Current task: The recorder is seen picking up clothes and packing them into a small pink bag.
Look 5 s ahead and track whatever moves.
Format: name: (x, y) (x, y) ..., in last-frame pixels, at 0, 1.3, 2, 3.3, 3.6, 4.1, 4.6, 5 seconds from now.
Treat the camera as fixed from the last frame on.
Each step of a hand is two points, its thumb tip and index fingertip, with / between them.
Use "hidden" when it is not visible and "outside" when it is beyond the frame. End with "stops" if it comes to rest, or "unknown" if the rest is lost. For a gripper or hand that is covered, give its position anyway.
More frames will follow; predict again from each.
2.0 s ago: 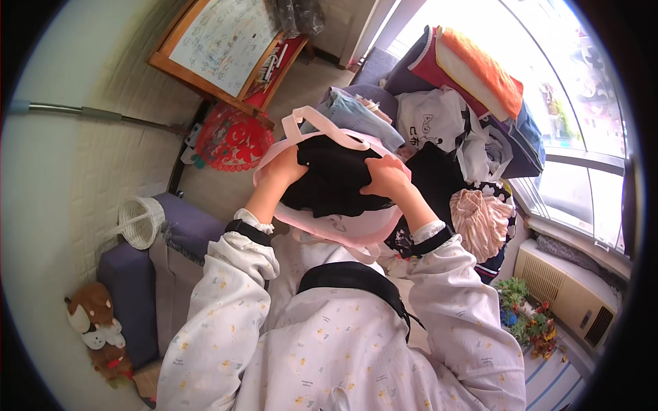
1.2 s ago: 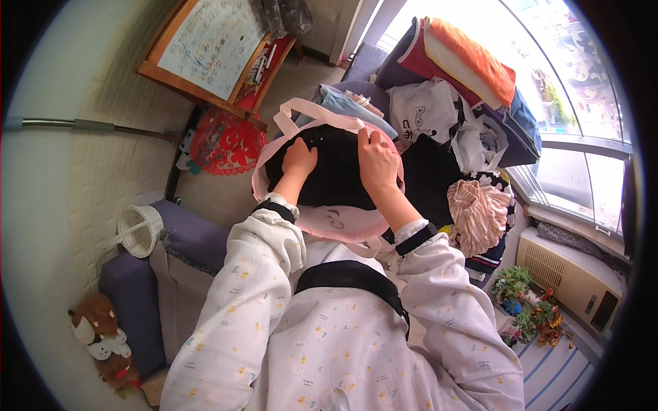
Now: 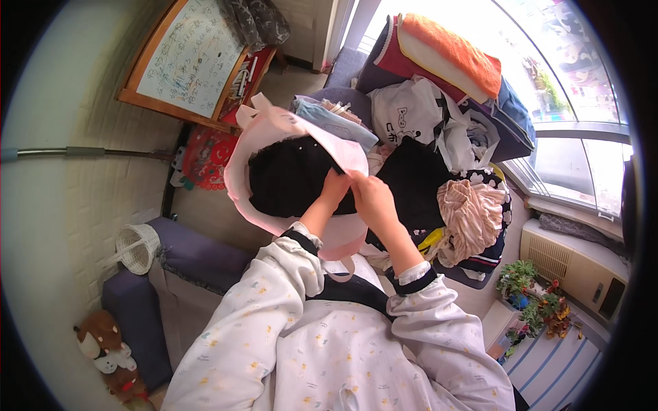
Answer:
pink tote bag: (298, 183) (293, 173) (300, 190) (307, 185) (308, 191) (365, 192) (383, 196) (364, 187)
left hand: (350, 171)/(349, 162) (345, 182)/(344, 174) (300, 187)/(278, 173) (352, 203)/(349, 175) (344, 215)/(349, 187) (295, 270)/(287, 247) (283, 254)/(285, 244) (270, 270)/(289, 253)
right hand: (353, 182)/(351, 177) (357, 176)/(357, 181) (359, 173)/(363, 180) (361, 182)/(360, 185) (355, 188)/(351, 181) (431, 198)/(434, 193) (384, 238)/(384, 218) (366, 224)/(364, 210)

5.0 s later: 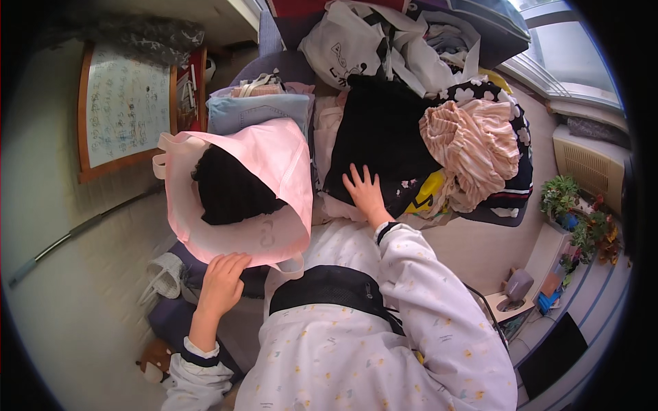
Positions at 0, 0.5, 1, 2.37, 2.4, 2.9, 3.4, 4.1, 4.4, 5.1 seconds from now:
pink tote bag: (241, 191) (221, 219) (142, 298) stops
black pleated garment: (378, 142) (372, 148) (378, 154) hidden hidden hidden (445, 265) (363, 351) (346, 266) (293, 391)
left hand: (238, 279)/(249, 258) (243, 265)/(252, 245) (279, 254)/(292, 232) unknown
right hand: (354, 188)/(345, 173) (394, 164)/(381, 145) (381, 185)/(371, 166) unknown

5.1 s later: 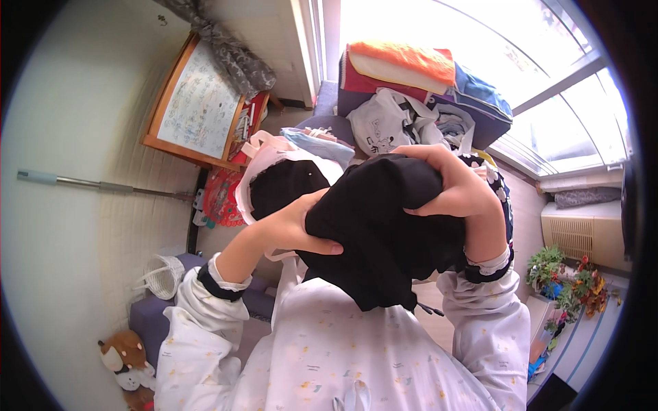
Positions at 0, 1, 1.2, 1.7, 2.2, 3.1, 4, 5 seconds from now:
pink tote bag: (288, 190) (283, 197) (282, 190) (275, 188) (269, 190) (276, 195) (295, 188) (302, 188)
black pleated garment: (382, 228) (284, 206) (270, 216) (261, 211) (253, 207) hidden hidden hidden
left hand: (339, 254)/(356, 199) (246, 201)/(240, 201) (246, 202)/(243, 208) (253, 209)/(249, 215) (238, 204)/(235, 211) (231, 201)/(229, 206) (324, 227)/(326, 200) (293, 243)/(292, 224)
right hand: (411, 212)/(388, 158) (287, 189)/(297, 163) (262, 191)/(282, 175) (259, 194)/(273, 191) (251, 210)/(253, 190) (313, 203)/(315, 179) (423, 221)/(437, 207) (395, 241)/(389, 230)

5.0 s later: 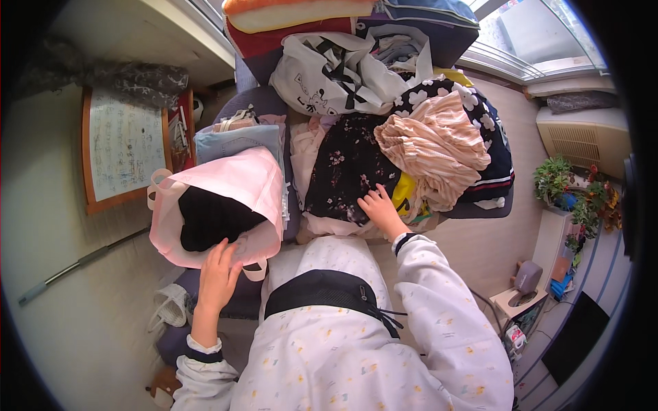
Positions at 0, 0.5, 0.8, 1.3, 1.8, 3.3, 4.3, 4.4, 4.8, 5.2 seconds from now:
pink tote bag: (220, 209) (209, 218) stops
black floral garment: (350, 170) (344, 179) (385, 223) (404, 183) (430, 278) (328, 102) (89, 251) (83, 250) (88, 275) (201, 353)
left hand: (240, 265)/(232, 244) (332, 233)/(304, 167) (344, 216)/(368, 170) (307, 192)/(303, 159) (283, 195)/(305, 187) (292, 274)/(267, 144) (201, 348)/(77, 268) (195, 346)/(72, 264) (122, 338)/(98, 299) (275, 410)/(77, 299)
right hand: (368, 206)/(359, 195) (402, 193)/(374, 167) (443, 223)/(404, 190) (490, 203)/(497, 160) (518, 333)/(513, 298) unknown

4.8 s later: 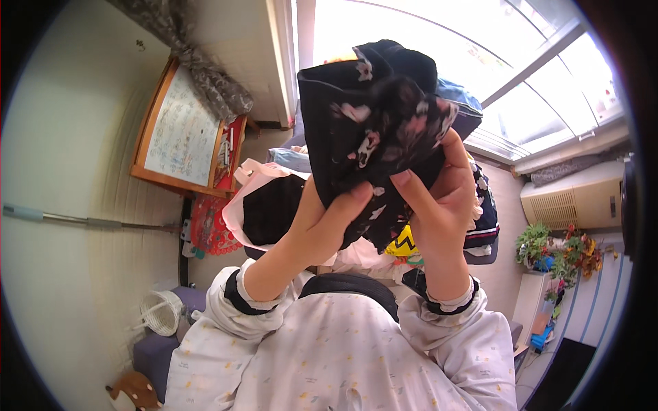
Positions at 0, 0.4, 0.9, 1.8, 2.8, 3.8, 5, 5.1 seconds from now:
black floral garment: (375, 139) (462, 174) (466, 190) (442, 203) (412, 224) (323, 178) (290, 213) (293, 211)
left hand: (369, 189)/(378, 153) (444, 257)/(429, 131) (393, 159)/(394, 139) (416, 177)/(426, 171) (393, 199)/(400, 193) (244, 161)/(232, 152) (256, 199)/(250, 186) (270, 199)/(268, 177)
right hand: (395, 175)/(419, 119) (434, 182)/(460, 151) (511, 222)/(538, 197) (464, 219)/(465, 209) (426, 241)/(434, 228) (404, 164)/(425, 148) (322, 195)/(322, 176) (320, 200)/(319, 178)

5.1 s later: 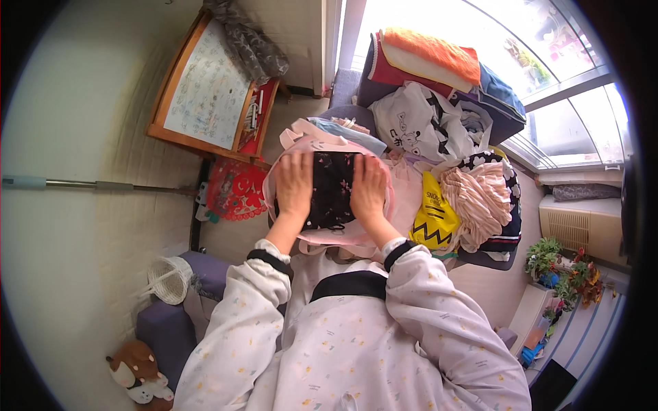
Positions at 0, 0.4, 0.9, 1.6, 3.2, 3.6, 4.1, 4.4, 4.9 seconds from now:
pink tote bag: (329, 195) (329, 195) (326, 197) (351, 190) (439, 285) stops
peach striped garment: (478, 202) (478, 202) (478, 202) (478, 202) (465, 232) (470, 196) (423, 266) (414, 263) (458, 257)
left hand: (304, 173)/(307, 149) (313, 223)/(314, 178) (303, 231)/(315, 181) (381, 212)/(381, 191) (510, 276)/(533, 196) (515, 268)/(548, 219) (439, 306)/(493, 293) (429, 314)/(451, 300) (458, 299)/(463, 280)
right hand: (359, 180)/(362, 157) (336, 207)/(346, 166) (348, 223)/(345, 176) (427, 203)/(435, 193) (539, 280)/(554, 240) (549, 260)/(557, 233) (481, 328)/(495, 310) (482, 326)/(503, 302) (534, 314)/(549, 286)

